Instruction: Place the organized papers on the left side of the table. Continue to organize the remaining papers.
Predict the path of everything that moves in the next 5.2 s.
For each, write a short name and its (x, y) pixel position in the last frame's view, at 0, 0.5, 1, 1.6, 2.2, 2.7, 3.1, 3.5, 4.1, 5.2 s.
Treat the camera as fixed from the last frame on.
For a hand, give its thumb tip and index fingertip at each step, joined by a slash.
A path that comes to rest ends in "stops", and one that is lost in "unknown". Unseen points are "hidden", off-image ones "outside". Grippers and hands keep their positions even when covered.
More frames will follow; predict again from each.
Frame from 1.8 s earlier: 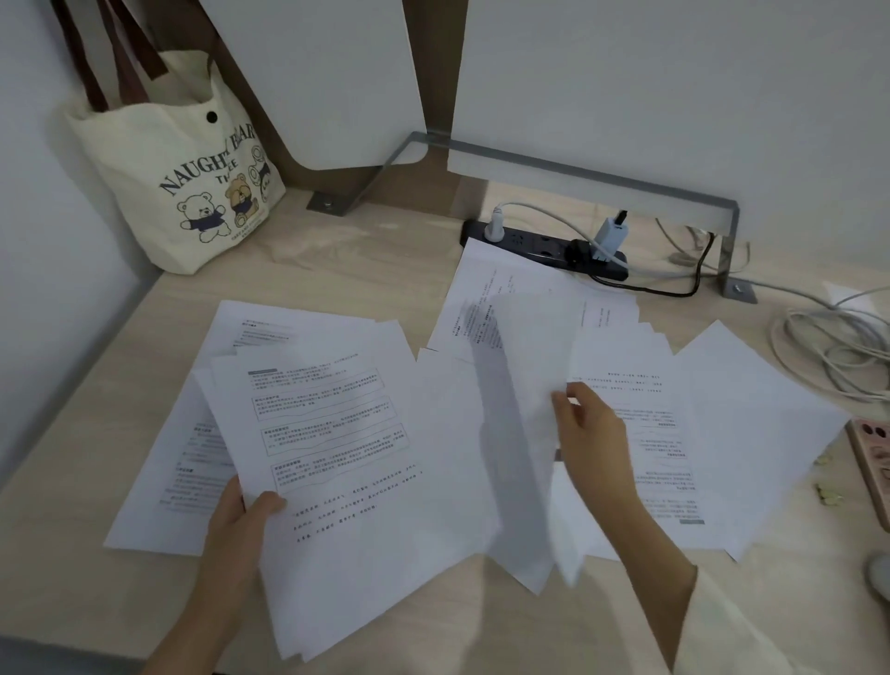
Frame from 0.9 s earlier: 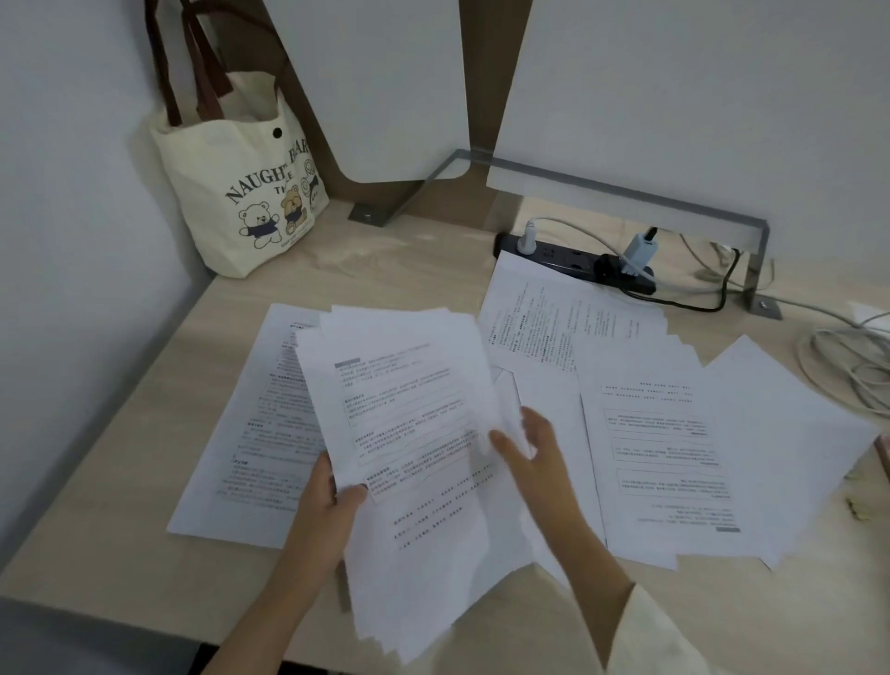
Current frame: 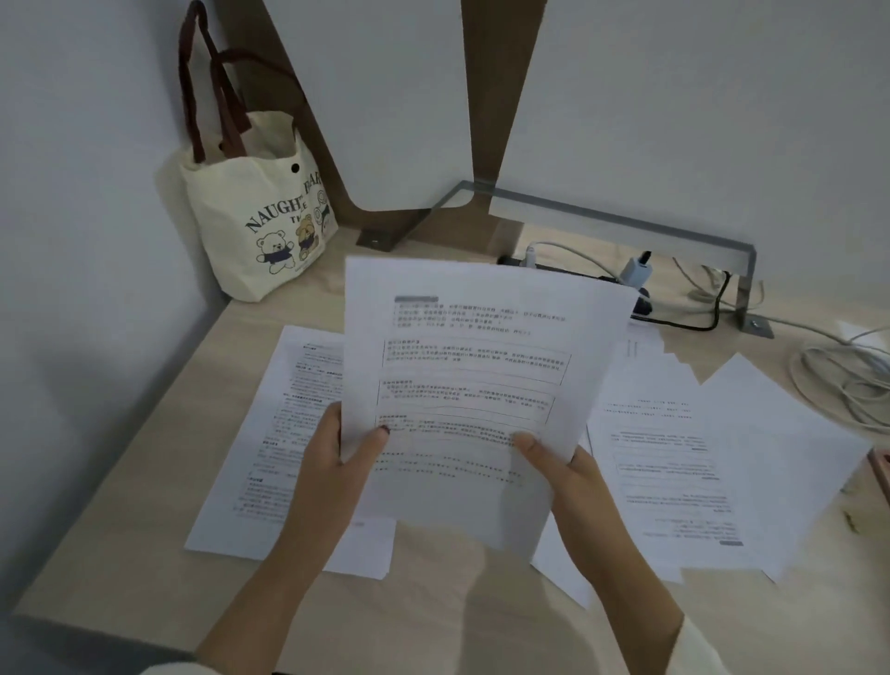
stack of printed papers: (470, 397) (335, 437) (337, 452) (304, 447) stops
batch of printed papers: (670, 459) (670, 459) (670, 459) (670, 459) (650, 452) (663, 512) (599, 477) (516, 464) (485, 462) (523, 481)
sheet with dense text: (568, 338) (568, 338) (568, 338) (568, 338) (568, 338) (568, 338) (568, 338) (576, 352) (575, 341) (513, 466)
left hand: (385, 427)/(386, 400) (233, 449)/(245, 443) (246, 481)/(235, 446) (470, 463)/(481, 440) (613, 479)/(605, 458) (663, 458)/(640, 431) (560, 446)/(554, 453) (468, 469)/(455, 446) (440, 482)/(443, 465) (479, 507)/(469, 480)
right hand: (516, 434)/(505, 415) (399, 451)/(387, 436) (401, 466)/(387, 472) (668, 494)/(672, 481) (721, 500)/(715, 495) (709, 438)/(686, 438) (703, 448)/(696, 424) (647, 434)/(635, 412) (646, 404)/(653, 415) (635, 440)/(627, 407)

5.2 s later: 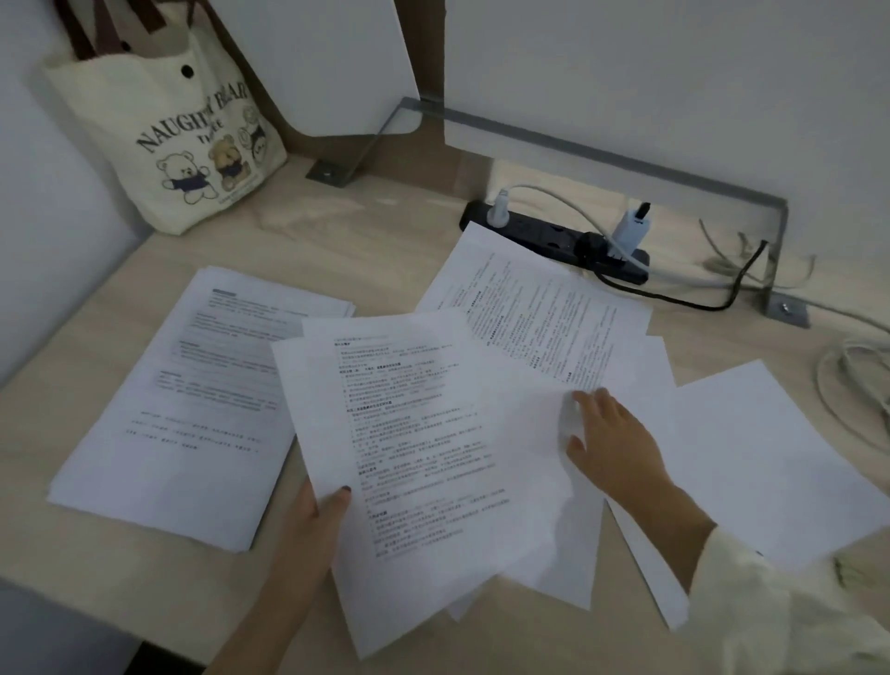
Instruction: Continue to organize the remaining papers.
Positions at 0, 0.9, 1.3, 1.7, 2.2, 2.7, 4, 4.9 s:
batch of printed papers: (414, 466) (409, 447) (461, 450) (467, 450) (467, 461) (473, 468) (510, 463) (498, 383)
sheet with dense text: (424, 445) (420, 425) hidden hidden hidden hidden hidden hidden
sheet with dense text: (535, 313) (522, 344) (497, 435) (506, 438) (507, 459) (515, 461) hidden hidden
sheet with boxed text: (765, 459) (765, 459) (765, 459) (765, 459) (743, 466) (743, 445) (544, 269) (509, 342)
left hand: (351, 489)/(355, 457) (364, 481)/(364, 449) (417, 463)/(428, 453) (421, 483)/(414, 442) (416, 493)/(411, 463) (414, 490)/(408, 464) (433, 415)/(449, 375) (475, 421)/(462, 361)
right hand: (575, 435)/(578, 395) (557, 429)/(553, 430) (450, 528)/(442, 517) (623, 534)/(655, 485) (679, 580)/(671, 536) outside (802, 359)/(788, 331) (599, 495)/(609, 498)

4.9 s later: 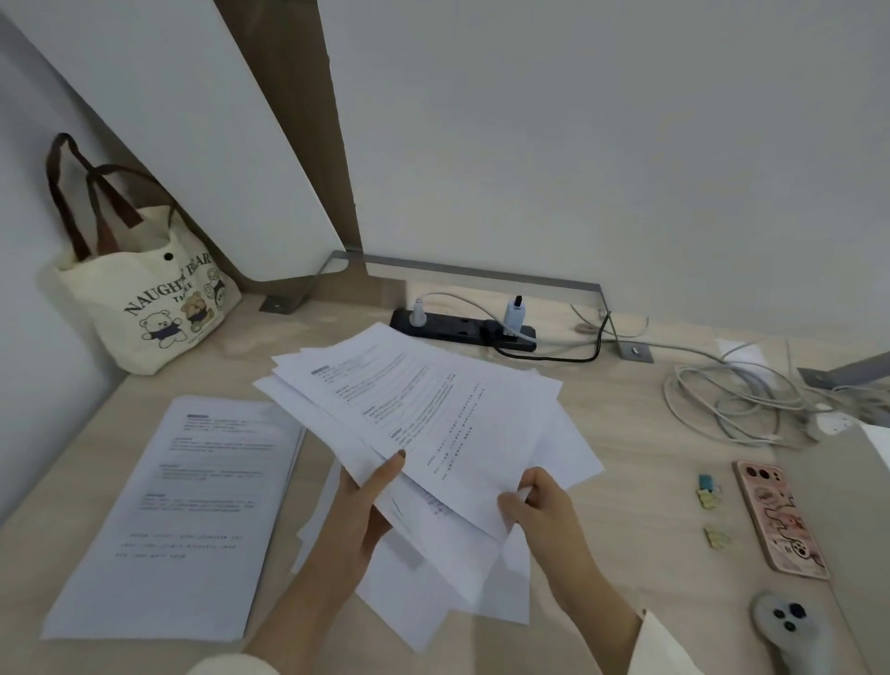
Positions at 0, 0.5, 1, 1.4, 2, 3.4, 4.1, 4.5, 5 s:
stack of printed papers: (184, 508) (184, 508) (184, 508) (184, 508) (184, 508) hidden (205, 508) (186, 502) (186, 502)
batch of printed papers: (424, 438) (429, 408) (472, 430) (471, 436) (476, 422) (181, 508) (204, 508) hidden hidden
left hand: (408, 464)/(397, 428) (402, 462)/(400, 425) (429, 457)/(424, 415) (412, 460)/(408, 437) (412, 445)/(414, 417) (95, 516)/(105, 519) (139, 515)/(130, 490) (339, 522)/(327, 486) (346, 534)/(302, 512)
right hand: (506, 503)/(510, 502) (572, 448)/(575, 419) (543, 433)/(524, 412) (521, 455)/(511, 428) (533, 448)/(523, 424) (265, 509)/(254, 517) (343, 493)/(358, 475) (413, 528)/(439, 482) (459, 497)/(458, 501)

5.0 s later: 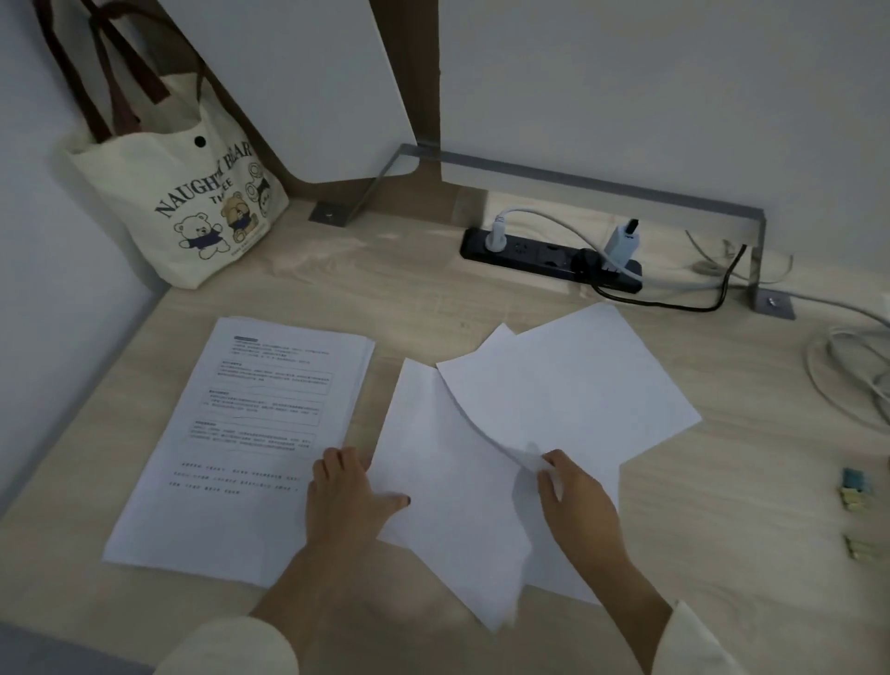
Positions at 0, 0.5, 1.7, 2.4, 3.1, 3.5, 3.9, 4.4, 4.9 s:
small batch of printed papers: (556, 404) (545, 416) (560, 406) (582, 380) (559, 377) (488, 399) (481, 439) (427, 413) (385, 413)
sheet with boxed text: (556, 564) (556, 564) (556, 564) (556, 564) (556, 564) (556, 564) (556, 564) (556, 564) (525, 532)
left hand: (410, 492)/(360, 461) (369, 466)/(366, 445) (427, 412)/(377, 340) (425, 261)/(468, 271) (454, 467)/(463, 420) (386, 459)/(385, 415) (430, 503)/(433, 465) (389, 457)/(385, 417) (343, 465)/(340, 426)
right hand: (545, 469)/(541, 471) (585, 467)/(569, 409) (625, 453)/(604, 438) (761, 274)/(693, 281) (748, 332)/(735, 304) (735, 387)/(735, 363) (535, 528)/(525, 545) (544, 512)/(550, 494) (601, 458)/(610, 461)

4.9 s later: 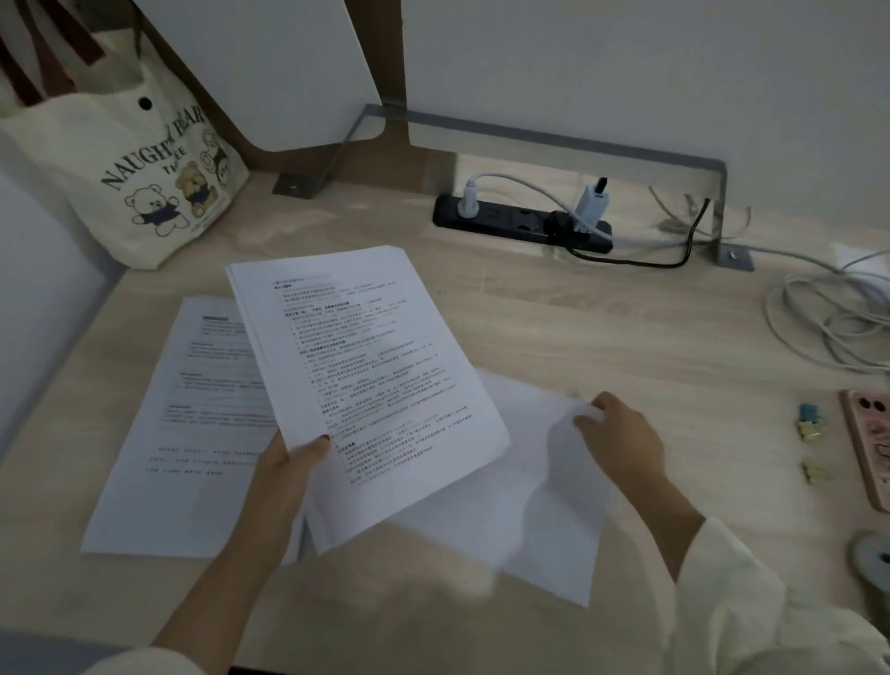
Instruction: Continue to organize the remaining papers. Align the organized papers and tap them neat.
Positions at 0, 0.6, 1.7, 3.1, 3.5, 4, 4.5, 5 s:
stack of printed papers: (192, 425) (192, 425) (192, 425) (192, 425) (258, 434) (266, 439) (320, 434) (433, 360)
small batch of printed papers: (369, 383) (450, 444) (466, 447) (277, 401) (232, 428) hidden hidden hidden
sheet with boxed text: (515, 487) (584, 356) (483, 462) hidden hidden hidden hidden hidden
left hand: (331, 434)/(324, 398) (438, 475)/(445, 456) (413, 471)/(396, 453) (190, 410)/(188, 393) (145, 436)/(143, 413) (151, 443)/(170, 422) (208, 409)/(219, 409) (323, 364)/(337, 330)
right hand: (583, 411)/(591, 414) (548, 466)/(545, 449) (538, 452)/(549, 427) (345, 412)/(332, 396) (318, 431)/(328, 423) (305, 432)/(299, 435) (347, 444)/(350, 407) (454, 403)/(454, 368)

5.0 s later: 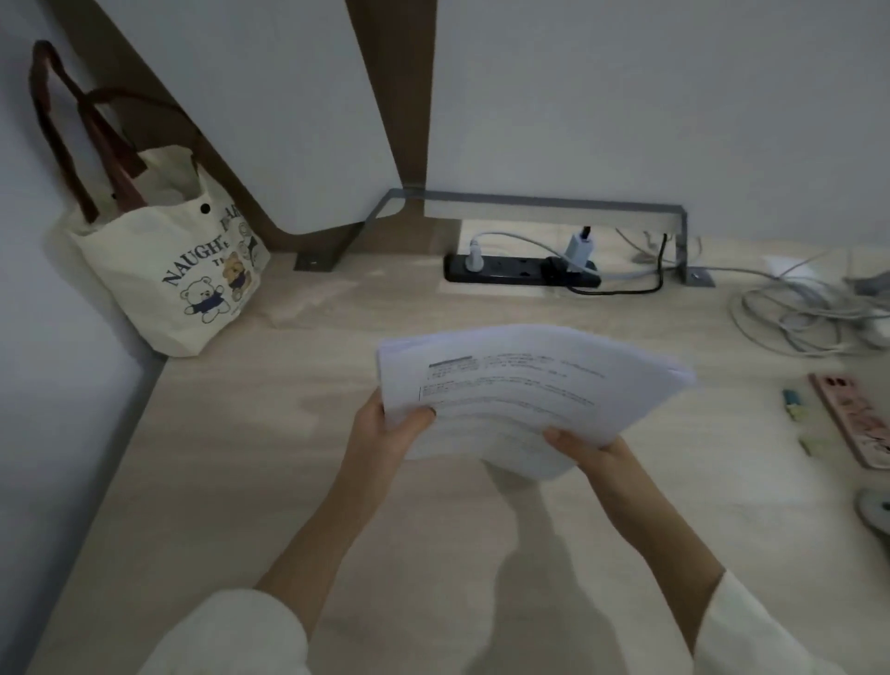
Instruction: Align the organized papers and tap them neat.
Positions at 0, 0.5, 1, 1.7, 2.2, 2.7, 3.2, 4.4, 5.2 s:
stack of printed papers: (508, 397) (508, 389) (501, 400) (500, 392) (540, 401) (510, 422) (473, 394) (477, 428) (522, 367)
left hand: (434, 413)/(438, 382) (423, 421)/(425, 384) (421, 335)/(423, 349) (431, 400)/(429, 359) (583, 326)/(527, 208) (578, 331)/(553, 339) (398, 365)/(404, 369) (352, 415)/(361, 410) (444, 368)/(445, 332)
right hand: (546, 429)/(540, 399) (553, 427)/(543, 389) (541, 436)/(531, 395) (552, 415)/(542, 389) (547, 428)/(538, 397) (548, 437)/(538, 423) (595, 403)/(577, 378) (564, 423)/(550, 414) (597, 401)/(582, 375)

